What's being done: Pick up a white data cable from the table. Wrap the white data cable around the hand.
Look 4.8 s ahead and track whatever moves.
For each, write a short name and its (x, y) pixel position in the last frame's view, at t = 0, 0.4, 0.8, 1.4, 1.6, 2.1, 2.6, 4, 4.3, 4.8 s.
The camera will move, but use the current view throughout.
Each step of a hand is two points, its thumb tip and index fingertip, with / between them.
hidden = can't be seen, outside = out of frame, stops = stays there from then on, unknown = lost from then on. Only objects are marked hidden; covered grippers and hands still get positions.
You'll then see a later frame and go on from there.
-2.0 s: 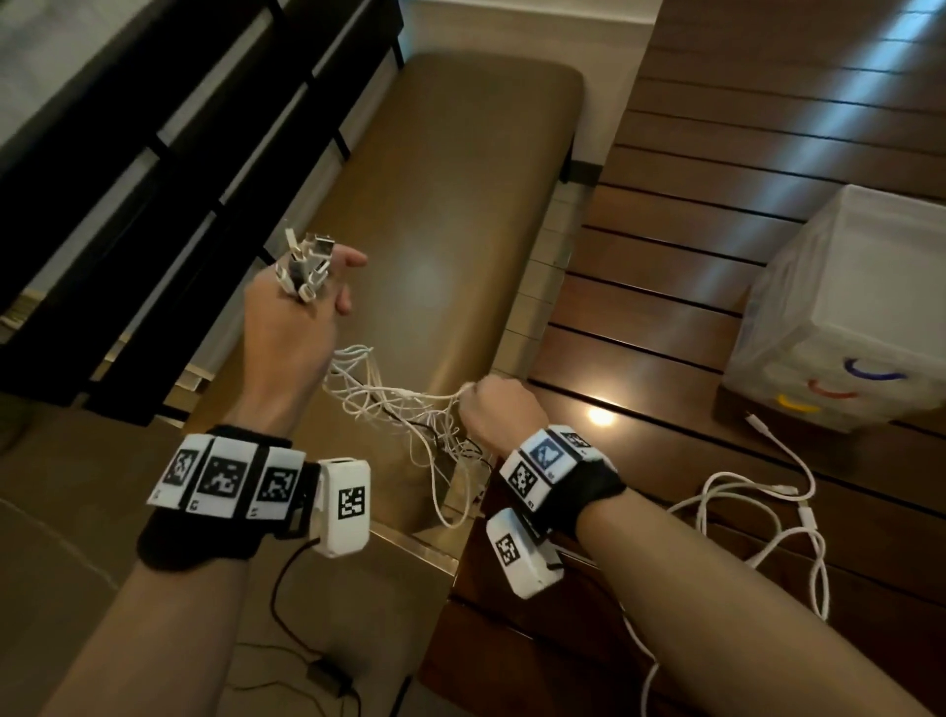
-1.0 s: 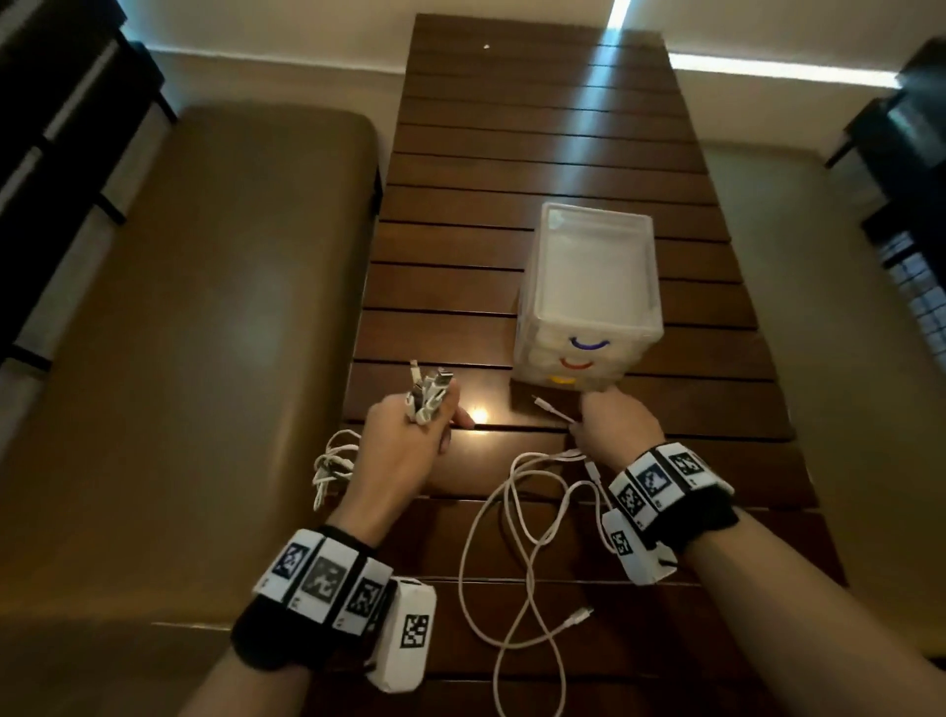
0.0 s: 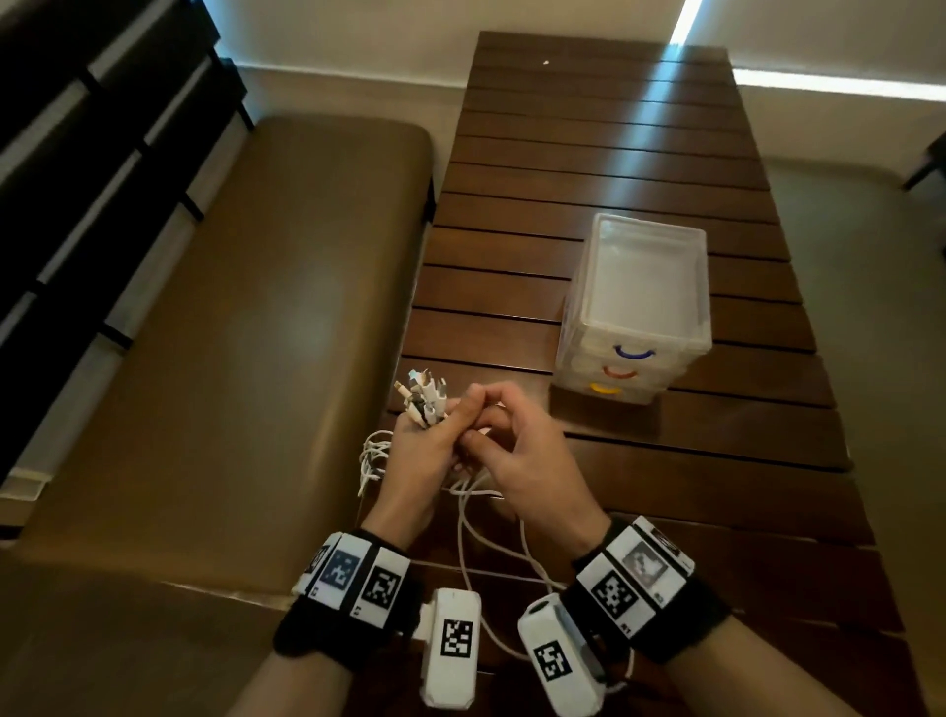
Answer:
bundle of data cables: (405, 432) (402, 422) (331, 372) (441, 439) (375, 409) (259, 454) (299, 467) (413, 486) (422, 499) (319, 504)
white data cable: (470, 495) (484, 478) (480, 440) (588, 442) (472, 398) (266, 347) hidden hidden hidden hidden
white data cable: (495, 584) (495, 584) (495, 584) (495, 584) (495, 584) (495, 584) (495, 584) (518, 560) (526, 565) (361, 470)
left hand: (476, 391)/(488, 419) (445, 369)/(490, 399) (317, 292)/(354, 348) (482, 447)/(495, 447) (379, 395)/(392, 400) (264, 399)/(267, 426) (304, 408)/(321, 432) (462, 490)/(469, 486) (463, 497)/(476, 505) (343, 484)/(349, 518)
right hand: (467, 431)/(463, 401) (467, 429)/(464, 430) (470, 446)/(506, 484) (515, 447)/(518, 452) (504, 418)/(493, 391) (496, 464)/(486, 437) (521, 462)/(513, 444) (476, 450)/(481, 449) (568, 606)/(571, 591) (395, 449)/(397, 459)

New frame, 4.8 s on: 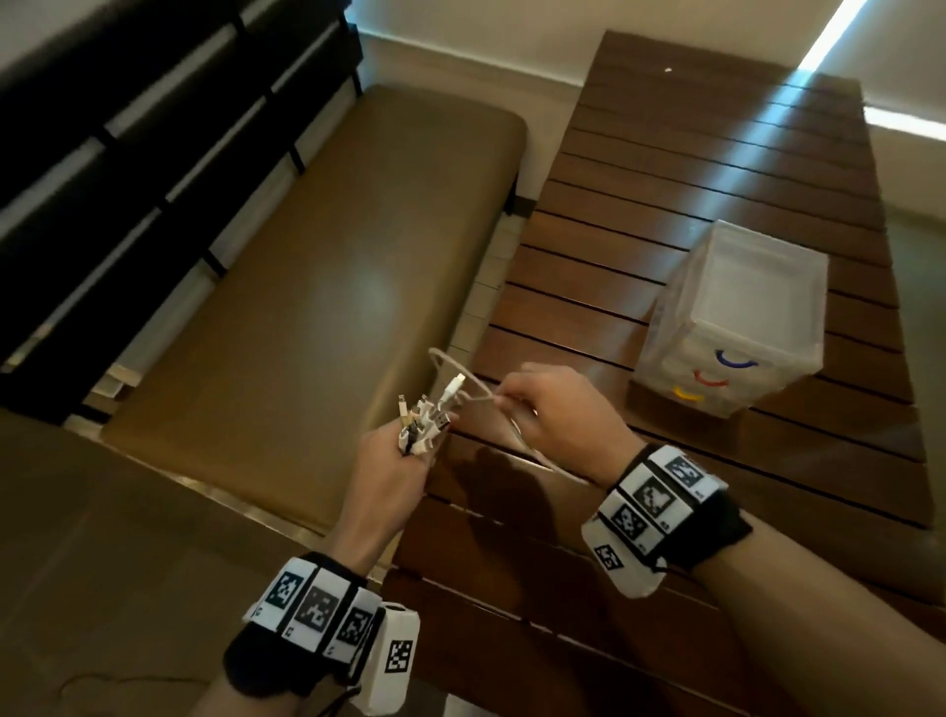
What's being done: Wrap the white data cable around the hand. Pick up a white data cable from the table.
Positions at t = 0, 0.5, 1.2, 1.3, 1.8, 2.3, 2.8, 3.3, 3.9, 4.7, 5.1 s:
bundle of data cables: (418, 435) (396, 409) (339, 379) (344, 370) (372, 312) (383, 304) (396, 321) (404, 315) (443, 259) (445, 240) (442, 252)
white data cable: (495, 399) (460, 433) (394, 328) (365, 353) hidden hidden hidden hidden hidden hidden hidden
left hand: (443, 421)/(441, 453) (408, 363)/(425, 362) (344, 334)/(360, 348) (358, 319)/(374, 325) (405, 241)/(422, 268) (430, 244)/(408, 231) (444, 204)/(459, 238) (464, 217)/(479, 251) (460, 286)/(465, 292) (448, 232)/(449, 219) (443, 227)/(439, 235)
right hand: (495, 399)/(492, 410) (421, 369)/(411, 374) (425, 356)/(419, 319) (396, 376)/(393, 329) (358, 301)/(352, 311) (383, 307)/(373, 311) (403, 300)/(400, 305) (405, 286)/(391, 287) (387, 194)/(387, 259) (416, 242)/(407, 241) (423, 251)/(420, 272)

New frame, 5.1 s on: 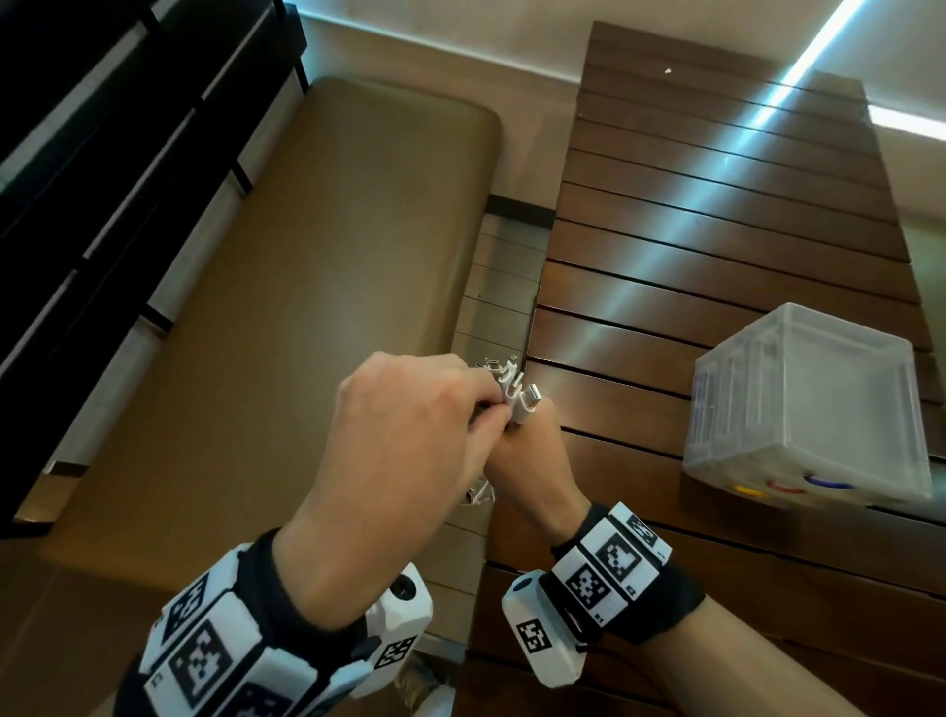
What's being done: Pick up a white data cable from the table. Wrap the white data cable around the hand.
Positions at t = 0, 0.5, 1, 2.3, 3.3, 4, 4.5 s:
bundle of data cables: (503, 421) (490, 429) (468, 485) (559, 390) (530, 370) (527, 374) (508, 378)
left hand: (514, 410)/(503, 411) (544, 393)/(513, 360) (554, 401)/(553, 380) (507, 475)/(489, 418) (399, 365)/(404, 371) (427, 394)/(452, 402) (436, 481)/(432, 483)
right hand: (467, 401)/(468, 435) (460, 409)/(467, 445) (458, 430)/(457, 408) (540, 260)/(580, 337) (544, 246)/(573, 313) (539, 252)/(562, 320) (475, 248)/(508, 311)

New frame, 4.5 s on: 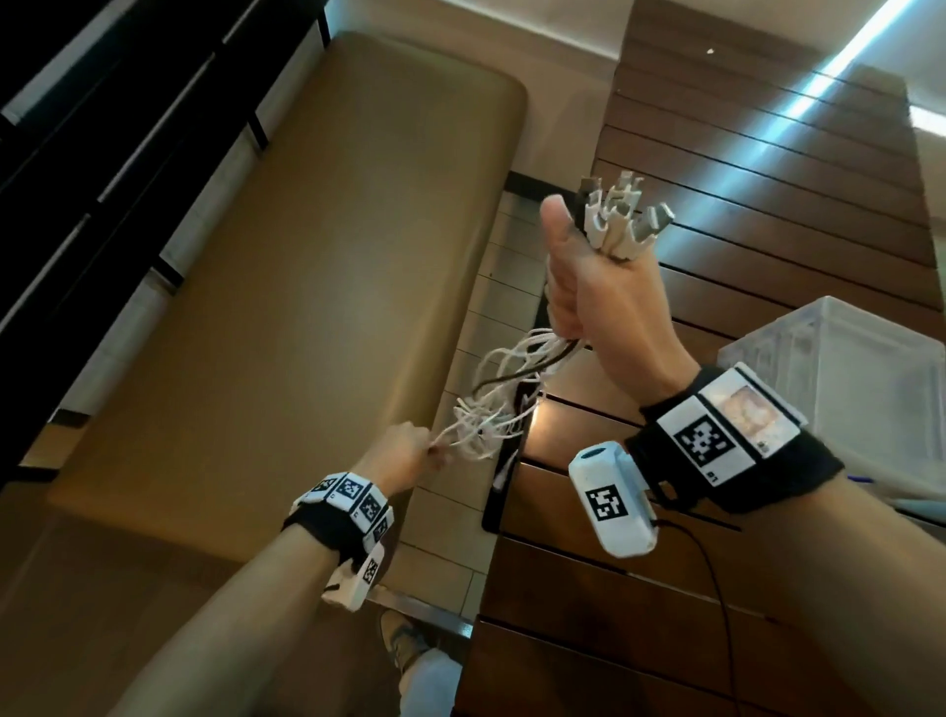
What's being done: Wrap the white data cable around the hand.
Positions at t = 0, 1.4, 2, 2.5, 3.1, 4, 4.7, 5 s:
bundle of data cables: (544, 352) (524, 383) (529, 386) (555, 375) (537, 355) (547, 374) (562, 385) (566, 420)
left hand: (454, 451)/(448, 453) (329, 407)/(341, 405) (443, 389)/(448, 334) (602, 406)/(601, 362) (441, 482)/(431, 446) (564, 397)/(558, 389) (439, 436)/(433, 458) (398, 488)/(386, 494)
right hand: (542, 211)/(572, 278) (502, 283)/(542, 345) (503, 276)/(538, 335) (519, 254)/(556, 318) (542, 183)/(616, 249) (492, 307)/(554, 357) (581, 272)/(654, 323) (591, 331)/(661, 385)

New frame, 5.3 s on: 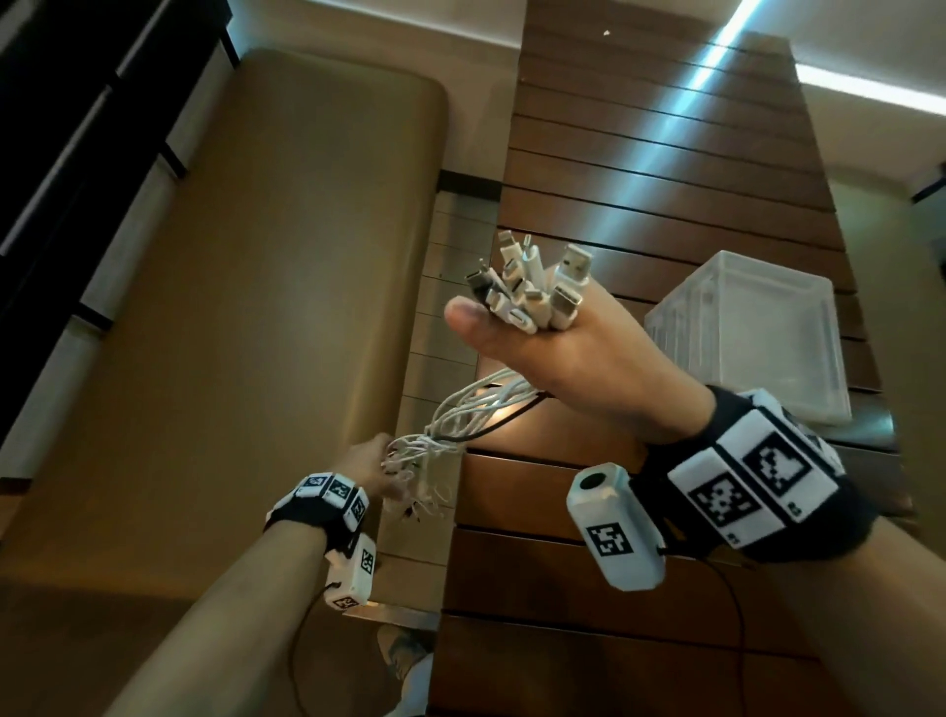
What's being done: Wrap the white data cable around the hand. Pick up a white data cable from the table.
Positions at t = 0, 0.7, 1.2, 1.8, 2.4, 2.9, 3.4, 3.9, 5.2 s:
bundle of data cables: (495, 392) (566, 487) (687, 517) (645, 547) (655, 510) (721, 563) (797, 591) (809, 619) (632, 547)
left hand: (399, 493)/(395, 453) (469, 490)/(466, 508) (667, 574)/(671, 467) (469, 541)/(438, 561) (501, 491)/(471, 486) (661, 599)/(642, 472) (745, 580)/(716, 596) (769, 636)/(683, 602) (488, 554)/(465, 565)
right hand: (442, 300)/(508, 344) (606, 421)/(650, 480) (711, 444)/(750, 507) (795, 482)/(781, 541) (753, 439)/(793, 503) (775, 474)/(819, 540) (883, 504)/(928, 590) (857, 501)/(855, 577) (685, 593)/(712, 599)

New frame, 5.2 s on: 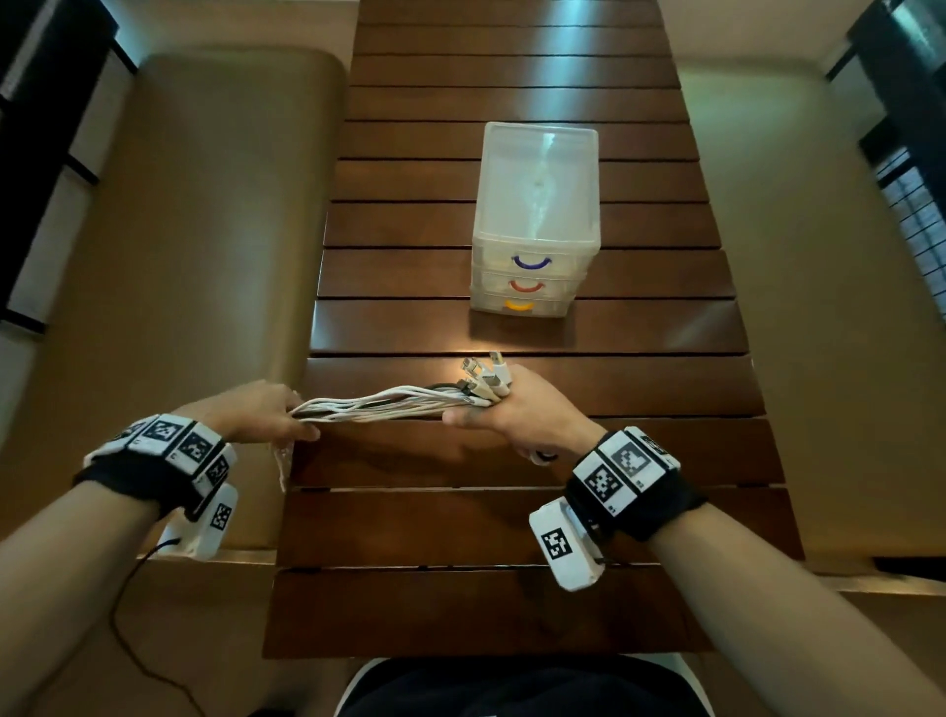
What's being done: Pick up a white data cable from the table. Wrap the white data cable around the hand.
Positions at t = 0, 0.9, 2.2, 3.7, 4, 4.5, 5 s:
bundle of data cables: (429, 399) (508, 354) (505, 351) (484, 360) (493, 371) (494, 365) (487, 387)
left hand: (321, 434)/(294, 443) (498, 361)/(471, 374) (467, 333)/(462, 378) (502, 396)/(497, 400) (511, 403)/(496, 415) (515, 397)/(486, 416) (505, 436)/(480, 437)
right hand: (440, 414)/(462, 415) (483, 369)/(506, 389) (496, 316)/(484, 349) (483, 290)/(479, 337) (493, 288)/(499, 348) (484, 284)/(506, 340) (481, 281)/(505, 346)

